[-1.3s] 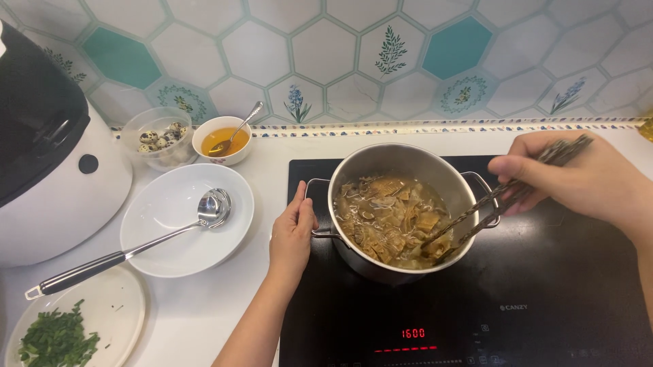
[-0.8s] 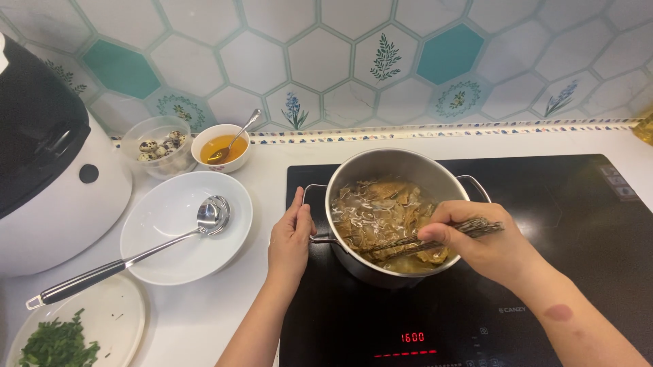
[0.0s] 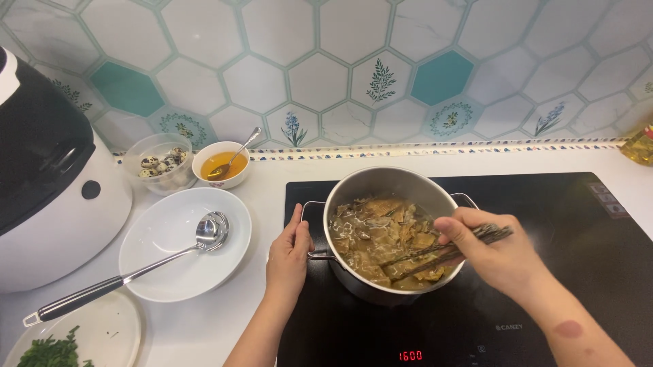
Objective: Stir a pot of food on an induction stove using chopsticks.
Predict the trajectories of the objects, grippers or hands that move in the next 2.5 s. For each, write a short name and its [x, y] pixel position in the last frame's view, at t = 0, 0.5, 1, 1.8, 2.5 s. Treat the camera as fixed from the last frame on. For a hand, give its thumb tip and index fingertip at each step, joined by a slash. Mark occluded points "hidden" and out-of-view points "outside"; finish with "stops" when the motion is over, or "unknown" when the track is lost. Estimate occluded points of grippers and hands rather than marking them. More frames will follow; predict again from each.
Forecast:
pair of dark chopsticks: [449, 251] [444, 209] [466, 202] [494, 212] [439, 211]
right hand: [446, 222]/[443, 235] [445, 196]/[445, 204] [462, 188]/[460, 192] [490, 178]/[484, 191] [431, 208]/[437, 207]

